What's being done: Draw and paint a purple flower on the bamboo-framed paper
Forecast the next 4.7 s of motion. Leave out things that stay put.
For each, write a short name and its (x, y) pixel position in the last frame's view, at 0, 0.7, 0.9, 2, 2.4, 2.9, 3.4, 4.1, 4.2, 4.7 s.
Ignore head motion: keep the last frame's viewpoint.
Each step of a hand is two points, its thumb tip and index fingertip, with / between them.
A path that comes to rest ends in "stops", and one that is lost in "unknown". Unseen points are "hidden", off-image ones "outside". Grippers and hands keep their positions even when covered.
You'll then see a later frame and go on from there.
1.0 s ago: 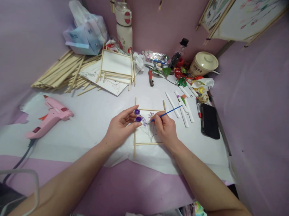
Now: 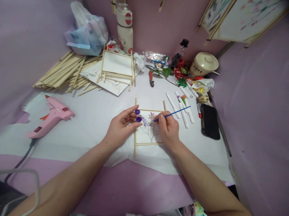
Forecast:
thin blue paintbrush: (170, 115) (192, 121) (194, 129) (182, 141) (177, 146) (173, 142) (172, 141) (174, 143) (173, 142) (183, 116)
small purple paint pot with open lid: (138, 116) (134, 113) (135, 114) (143, 125) (144, 127) (145, 128) (145, 127) (145, 127) (145, 127) (136, 115)
left hand: (143, 124)/(139, 106) (138, 120)/(134, 103) (139, 121)/(135, 104) (144, 131)/(147, 114) (146, 132)/(148, 116) (146, 133)/(149, 116) (145, 133)/(149, 116) (146, 133)/(149, 116) (146, 133)/(149, 116) (140, 123)/(137, 105)
right hand: (160, 115)/(156, 119) (182, 116)/(175, 115) (191, 121)/(180, 122) unknown

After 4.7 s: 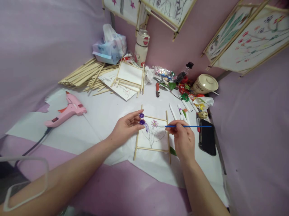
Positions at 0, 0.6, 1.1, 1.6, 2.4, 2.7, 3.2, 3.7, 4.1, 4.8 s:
thin blue paintbrush: (183, 127) (172, 131) (169, 131) stops
right hand: (177, 124)/(171, 125) (162, 129)/(159, 133) (160, 129)/(157, 133) stops

